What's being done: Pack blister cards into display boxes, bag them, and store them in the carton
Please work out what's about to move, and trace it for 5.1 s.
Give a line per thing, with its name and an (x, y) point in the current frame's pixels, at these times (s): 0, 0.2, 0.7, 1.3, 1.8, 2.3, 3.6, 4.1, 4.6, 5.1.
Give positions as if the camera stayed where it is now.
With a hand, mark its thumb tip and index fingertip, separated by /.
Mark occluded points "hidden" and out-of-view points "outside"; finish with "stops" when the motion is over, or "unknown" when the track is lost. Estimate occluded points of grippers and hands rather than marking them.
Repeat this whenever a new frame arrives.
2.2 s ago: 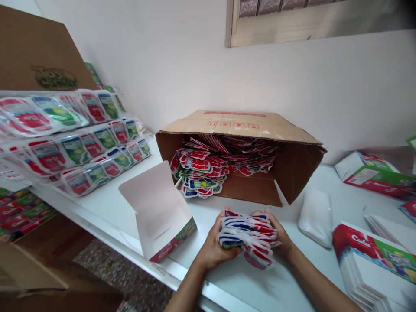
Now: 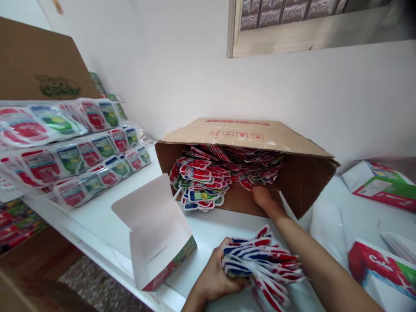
stack of blister cards: (261, 264) (262, 269) (263, 269) (264, 269) (263, 268) (266, 267) (263, 269) (267, 272) (260, 264) (260, 259)
single blister card: (250, 184) (253, 187) (262, 238) hidden hidden hidden hidden hidden hidden hidden
left hand: (250, 291)/(247, 254) (250, 292)/(247, 253) (252, 291)/(243, 241) (251, 290)/(246, 248) (251, 288)/(246, 247) (252, 290)/(245, 246) outside/(250, 247) (264, 308)/(258, 256) outside/(248, 246) (256, 303)/(249, 248)
right hand: (247, 192)/(248, 187) (251, 197)/(251, 196) (248, 226)/(256, 232) (264, 180)/(259, 177) (261, 183)/(257, 180) (250, 198)/(252, 201) (281, 308)/(267, 245) (278, 311)/(269, 263) (272, 308)/(263, 263) unknown

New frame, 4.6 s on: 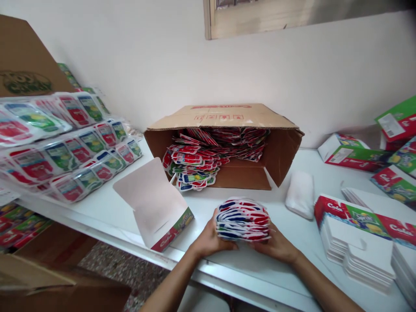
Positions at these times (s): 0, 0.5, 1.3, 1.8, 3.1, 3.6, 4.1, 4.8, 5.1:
stack of blister cards: (242, 220) (242, 216) (243, 216) (241, 217) (156, 210) (155, 215) (157, 219) (174, 227) (186, 214)
Cola and Sprite display box: (162, 217) (162, 217) (162, 217) (162, 217) (162, 217) (162, 217) (164, 226) (185, 234) (188, 243)
left hand: (239, 253)/(234, 209) (239, 244)/(234, 210) (239, 249)/(225, 204) (239, 242)/(228, 204) unknown

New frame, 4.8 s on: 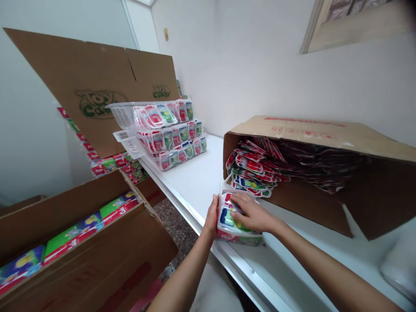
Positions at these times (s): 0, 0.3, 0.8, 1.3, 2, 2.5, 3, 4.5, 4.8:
stack of blister cards: (234, 214) (251, 208) (274, 231) (274, 233) (283, 248) (279, 248) (279, 248) (273, 241) (275, 240)
Cola and Sprite display box: (239, 225) (242, 235) (281, 258) (284, 254) (279, 261) (273, 260) (271, 261) (284, 265) (288, 267)
left hand: (219, 194)/(224, 193) (219, 221)/(223, 214) (244, 235)/(244, 221) (254, 217)/(254, 206) (287, 242)/(293, 226) (306, 229)/(299, 227) (304, 230)/(299, 222) (260, 227)/(249, 220) (257, 229)/(257, 233)
right hand: (234, 215)/(229, 198) (251, 240)/(231, 218) (285, 235)/(273, 223) (279, 248)/(265, 226) (297, 239)/(303, 238) (305, 251)/(307, 251) (306, 257)/(299, 234) (298, 262)/(289, 249) (310, 274)/(295, 261)

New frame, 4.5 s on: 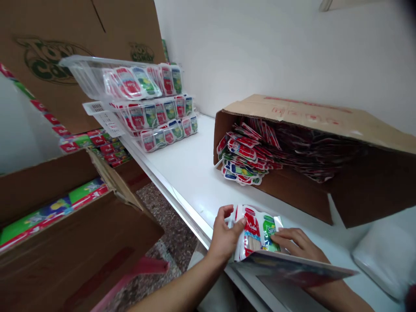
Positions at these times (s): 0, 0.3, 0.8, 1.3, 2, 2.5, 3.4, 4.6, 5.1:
Cola and Sprite display box: (265, 253) (268, 255) (264, 240) (263, 241) (263, 245) (262, 244) (261, 242) (277, 223) (283, 228)
left hand: (245, 219)/(234, 210) (242, 221)/(242, 225) (240, 249)/(246, 229) (248, 213)/(241, 198) (249, 212)/(240, 200) (257, 201)/(256, 206) (262, 204)/(259, 210) (273, 210)/(270, 207) (283, 209)/(279, 207)
right hand: (279, 253)/(272, 241) (290, 265)/(277, 253) (282, 255)/(282, 253) (281, 249)/(277, 228) (262, 215)/(258, 210) (268, 212)/(263, 204) (288, 209)/(273, 208) (299, 279)/(287, 259) (382, 232)/(386, 231)

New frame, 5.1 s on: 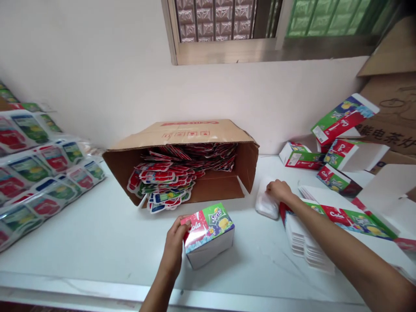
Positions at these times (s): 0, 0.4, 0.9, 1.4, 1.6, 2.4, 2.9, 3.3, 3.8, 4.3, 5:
clear plastic bag: (268, 196) (275, 181) (240, 179) (178, 184) (181, 181) (195, 182) (201, 175) (203, 179) (201, 182) (205, 192) (212, 202)
left hand: (193, 221)/(194, 220) (199, 216)/(200, 215) (238, 224)/(216, 187) (175, 191)/(185, 205) (177, 183)/(186, 201) (189, 189)/(194, 186) (191, 180)/(199, 176) (202, 181)/(183, 160) (181, 187)/(175, 181) (182, 230)/(179, 219) (189, 258)/(163, 239)
right hand: (264, 190)/(266, 188) (298, 170)/(292, 174) (247, 135)/(248, 144) (200, 218)/(194, 192) (200, 198)/(197, 197) (208, 178)/(199, 183) (220, 166)/(221, 141) (214, 158)/(212, 159) (213, 172)/(212, 169) (231, 212)/(228, 209) (239, 228)/(233, 226)

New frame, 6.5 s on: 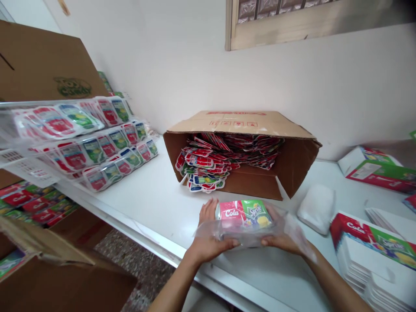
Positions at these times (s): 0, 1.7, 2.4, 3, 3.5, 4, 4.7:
clear plastic bag: (251, 227) (240, 243) (247, 249) (250, 251) (249, 255) (240, 258) (242, 270)
left hand: (237, 242)/(221, 201) (230, 216)/(223, 206) (228, 238)/(229, 224) (239, 239)/(220, 212) (234, 239)/(221, 218) (214, 258)/(212, 260) (215, 281)/(212, 270)
right hand: (261, 241)/(257, 203) (264, 218)/(256, 208) (264, 242)/(260, 233) (266, 243)/(267, 241) (269, 256)/(273, 263) (243, 273)/(241, 268) (212, 298)/(216, 303)

